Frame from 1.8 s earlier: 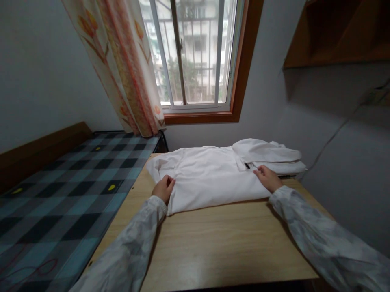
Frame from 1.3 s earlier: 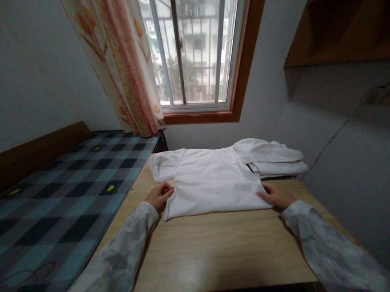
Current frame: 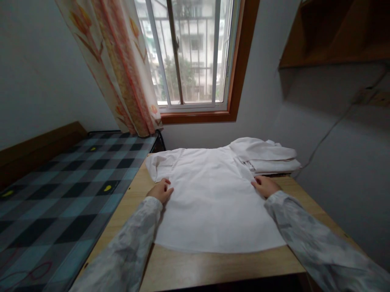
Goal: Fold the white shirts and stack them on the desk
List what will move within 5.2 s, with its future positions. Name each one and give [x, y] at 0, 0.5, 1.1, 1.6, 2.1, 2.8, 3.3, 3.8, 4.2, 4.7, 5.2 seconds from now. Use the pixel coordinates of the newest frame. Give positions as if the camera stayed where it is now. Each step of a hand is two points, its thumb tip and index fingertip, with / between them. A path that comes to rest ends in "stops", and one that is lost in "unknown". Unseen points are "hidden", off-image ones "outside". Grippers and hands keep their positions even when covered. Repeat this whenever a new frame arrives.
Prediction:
white long-sleeved shirt: [211, 190] [211, 191] [211, 193] [206, 196] [206, 195] [207, 196] [208, 195] [207, 196] [209, 197] [206, 198] [203, 197]
left hand: [174, 188]/[171, 185] [183, 183]/[180, 182] [194, 191]/[193, 177] [164, 176]/[158, 169] [150, 174]/[143, 172] [145, 155]/[136, 158] [182, 178]/[181, 173] [183, 176]/[179, 169] [189, 176]/[186, 173] [171, 176]/[171, 169] [171, 175]/[169, 172]
right hand: [251, 181]/[255, 186] [235, 180]/[234, 172] [229, 184]/[229, 172] [229, 187]/[228, 174] [229, 186]/[228, 174] [229, 187]/[228, 174] [229, 186]/[228, 174] [207, 188]/[209, 185] [188, 184]/[193, 185] [211, 167]/[212, 171] [201, 169]/[207, 171]

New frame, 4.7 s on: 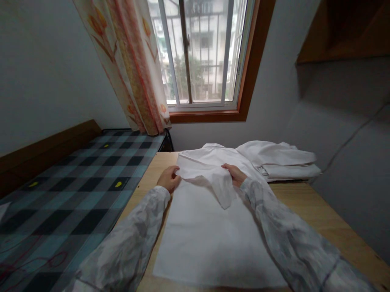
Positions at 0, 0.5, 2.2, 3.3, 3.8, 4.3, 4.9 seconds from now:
white long-sleeved shirt: [213, 200] [211, 198] [206, 200] stops
left hand: [178, 176]/[179, 168] [179, 174]/[177, 171] [175, 177]/[178, 175] [179, 179]/[182, 178] [181, 180]/[184, 179] [180, 180]/[182, 179] [177, 181]/[179, 180]
right hand: [219, 168]/[221, 173] [209, 170]/[215, 172] [186, 155]/[186, 152] unknown

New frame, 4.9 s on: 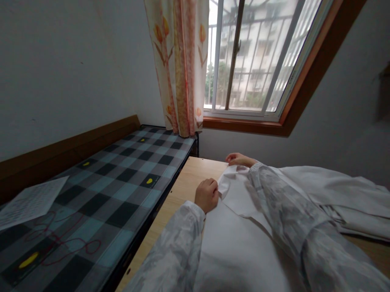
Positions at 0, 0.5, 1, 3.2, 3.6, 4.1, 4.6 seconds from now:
white long-sleeved shirt: [244, 222] [244, 221] [245, 221] [258, 227] [255, 226] [251, 227] [249, 224]
left hand: [214, 192]/[217, 192] [217, 192]/[219, 193] [218, 192]/[220, 193] [219, 193]/[219, 183] [211, 182]/[210, 181] [211, 176]/[209, 178] [208, 173]/[206, 173]
right hand: [230, 165]/[227, 161] [228, 156]/[230, 154] [226, 157]/[227, 157] [310, 235]/[313, 244] [311, 235]/[314, 247] [309, 246]/[330, 269] [301, 248]/[315, 265]

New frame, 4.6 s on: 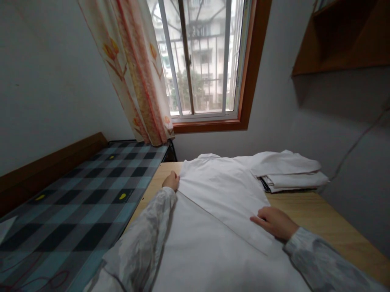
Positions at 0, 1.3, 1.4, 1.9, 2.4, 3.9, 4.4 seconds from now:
left hand: [178, 176]/[177, 178] [193, 175]/[192, 167] [199, 180]/[197, 171] [203, 187]/[198, 176] [203, 187]/[198, 176] [177, 207]/[174, 203] [178, 202]/[174, 202]
right hand: [250, 217]/[262, 226] [258, 200]/[257, 188] [264, 179]/[263, 177] unknown

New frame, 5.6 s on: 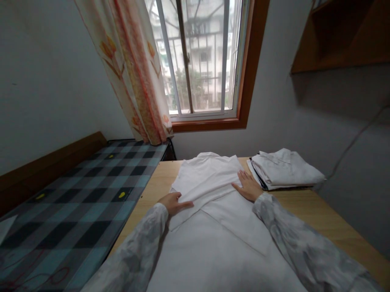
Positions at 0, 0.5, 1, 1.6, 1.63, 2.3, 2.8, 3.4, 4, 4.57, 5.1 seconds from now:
left hand: [191, 203]/[181, 203] [180, 177]/[177, 180] [188, 184]/[181, 184] [184, 192]/[180, 194] [184, 192]/[180, 194] [189, 195]/[183, 195] [184, 197]/[175, 202] [176, 198]/[172, 206] [173, 191]/[167, 196] [173, 182]/[169, 186] [178, 168]/[176, 171]
right hand: [234, 184]/[238, 174] [235, 190]/[235, 179] [242, 182]/[241, 173] [238, 187]/[237, 185] [237, 188]/[235, 187] [236, 190]/[236, 191] [232, 187]/[231, 182] [231, 169]/[236, 164] [234, 165]/[237, 167] [237, 163]/[237, 164] [224, 168]/[224, 161]

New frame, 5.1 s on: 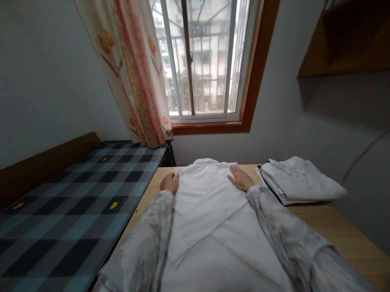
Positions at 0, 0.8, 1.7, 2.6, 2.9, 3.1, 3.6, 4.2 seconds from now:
white long-sleeved shirt: [212, 219] [214, 219] [217, 227] [215, 219] [217, 218] [217, 218] [222, 225] [224, 224]
left hand: [179, 175]/[177, 179] [189, 183]/[187, 174] [174, 205]/[167, 204] [167, 210]/[161, 214] [166, 223]/[160, 227] [165, 238]/[166, 234] outside/[158, 274] [168, 274]/[170, 266]
right hand: [229, 176]/[229, 168] [232, 179]/[231, 171] [254, 225]/[250, 204] [263, 219]/[255, 202] [277, 231]/[265, 212] [283, 241]/[270, 218] [312, 266]/[290, 251] [311, 273]/[292, 254]

